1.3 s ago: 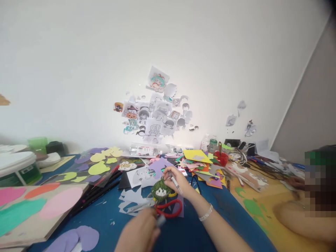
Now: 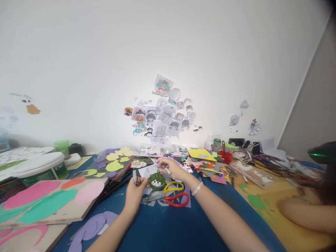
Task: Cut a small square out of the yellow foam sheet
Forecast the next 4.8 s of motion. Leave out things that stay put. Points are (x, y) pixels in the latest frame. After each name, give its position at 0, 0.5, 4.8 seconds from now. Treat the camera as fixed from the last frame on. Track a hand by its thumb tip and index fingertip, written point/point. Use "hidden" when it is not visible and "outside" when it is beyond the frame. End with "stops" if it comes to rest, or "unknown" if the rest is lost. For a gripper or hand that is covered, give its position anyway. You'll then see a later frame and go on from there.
white and grey pen: (167, 170) (170, 169) (199, 153)
dark grey marker: (135, 177) (150, 179) hidden
green-haired foam character: (156, 181) (161, 188) (161, 188)
left hand: (147, 177)/(146, 176) (152, 181)/(151, 185) unknown
right hand: (158, 169)/(156, 167) (164, 172)/(162, 170) (200, 157)/(201, 154)

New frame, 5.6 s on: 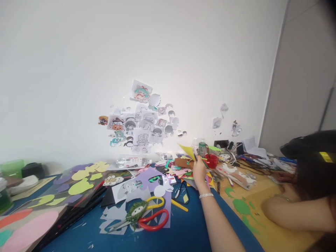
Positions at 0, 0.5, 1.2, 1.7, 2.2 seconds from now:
yellow foam sheet: (188, 150) (124, 177) (129, 185) (115, 206) outside
white and grey pen: (195, 157) (182, 163) (159, 173) (167, 172) (151, 209)
red-handled scissors: (148, 221) (148, 221) (148, 221) (148, 221) (143, 213)
right hand: (192, 161)/(195, 158) (151, 189)/(147, 186) (161, 174)/(162, 170) (163, 181)/(164, 174) (148, 216)/(151, 205)

